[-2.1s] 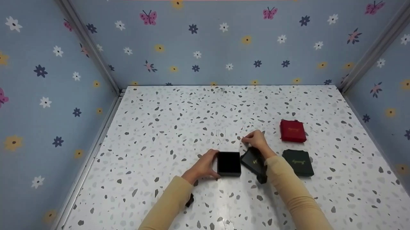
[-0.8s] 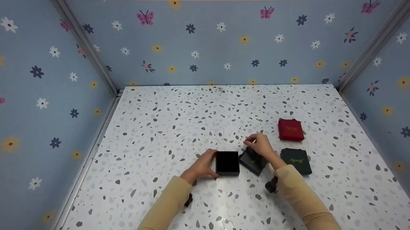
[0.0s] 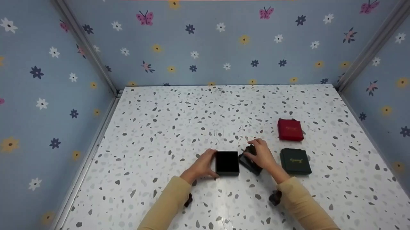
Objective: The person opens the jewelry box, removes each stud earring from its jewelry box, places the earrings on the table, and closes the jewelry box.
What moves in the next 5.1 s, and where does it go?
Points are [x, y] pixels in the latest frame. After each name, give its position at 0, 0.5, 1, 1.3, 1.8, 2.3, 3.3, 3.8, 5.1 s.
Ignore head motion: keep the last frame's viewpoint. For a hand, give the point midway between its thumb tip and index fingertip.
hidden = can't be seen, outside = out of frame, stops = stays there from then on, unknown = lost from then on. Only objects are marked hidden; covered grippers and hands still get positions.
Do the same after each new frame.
dark green box lid with gold lettering: [252, 160] [250, 158] [250, 157] [250, 157] [249, 156] [245, 157] [229, 161] [225, 161] [224, 162]
right hand: [242, 145] [241, 151] [242, 152] [242, 151] [242, 151] [238, 153] [220, 158] [216, 158] [215, 160]

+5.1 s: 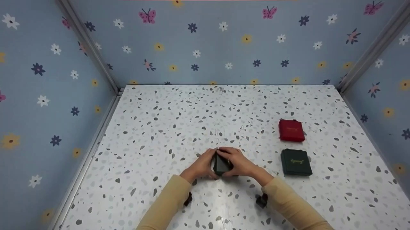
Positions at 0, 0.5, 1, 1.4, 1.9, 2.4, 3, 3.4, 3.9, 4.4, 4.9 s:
dark green jewelry box base: [224, 168] [224, 168] [224, 168] [224, 168] [230, 167] [231, 167] [231, 167] [230, 166] [225, 162] [218, 159] [210, 155]
dark green box lid with gold lettering: [224, 162] [224, 163] [225, 163] [226, 162] [229, 162] [230, 163] [230, 163] [229, 161] [224, 157] [217, 154] [208, 149]
left hand: [216, 160] [215, 159] [216, 158] [216, 157] [223, 158] [224, 160] [224, 159] [222, 158] [217, 154] [210, 151] [202, 147]
right hand: [215, 159] [216, 160] [216, 161] [217, 159] [228, 151] [243, 148] [257, 147] [266, 147] [276, 148] [282, 149] [283, 151]

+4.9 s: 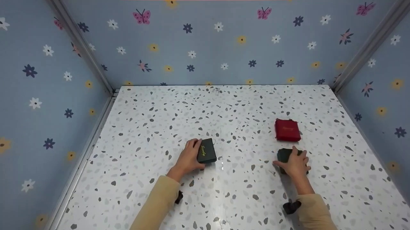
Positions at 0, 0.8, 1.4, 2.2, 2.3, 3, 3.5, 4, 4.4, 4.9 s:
dark green jewelry box base: [206, 156] [195, 152] [189, 150] [179, 145] [178, 145] [169, 141] [166, 139] [163, 137] [160, 136] [158, 136]
dark green box lid with gold lettering: [205, 150] [194, 146] [188, 144] [178, 140] [177, 140] [169, 136] [166, 134] [163, 132] [160, 132] [157, 132]
dark green jewelry box base: [291, 164] [291, 164] [286, 162] [265, 160] [263, 160] [246, 163] [237, 163] [229, 165] [227, 167] [227, 168]
dark green box lid with gold lettering: [291, 158] [291, 158] [286, 156] [265, 155] [263, 155] [247, 157] [238, 159] [230, 161] [227, 162] [227, 163]
left hand: [199, 148] [188, 145] [182, 142] [171, 139] [170, 139] [162, 136] [159, 134] [156, 132] [154, 132] [151, 131]
right hand: [280, 151] [281, 152] [277, 151] [256, 152] [254, 153] [238, 156] [228, 158] [219, 162] [216, 164] [216, 165]

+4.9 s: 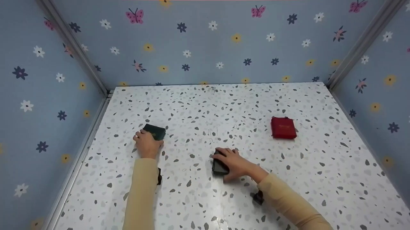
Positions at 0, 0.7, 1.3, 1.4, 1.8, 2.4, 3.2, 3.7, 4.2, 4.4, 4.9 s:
left hand: [147, 132] [147, 130] [153, 126] [155, 126] [161, 128] [173, 134] [193, 145] [200, 152] [207, 156] stops

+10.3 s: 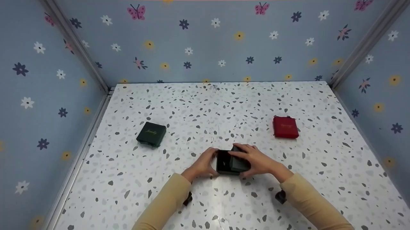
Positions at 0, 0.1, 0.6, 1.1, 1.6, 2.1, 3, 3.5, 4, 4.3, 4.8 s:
dark green box lid with gold lettering: [240, 159] [243, 159] [252, 162] [253, 163] stops
right hand: [230, 161] [232, 161] [241, 163] [242, 164] [241, 164] [240, 163] [236, 153] [230, 156] [227, 159] stops

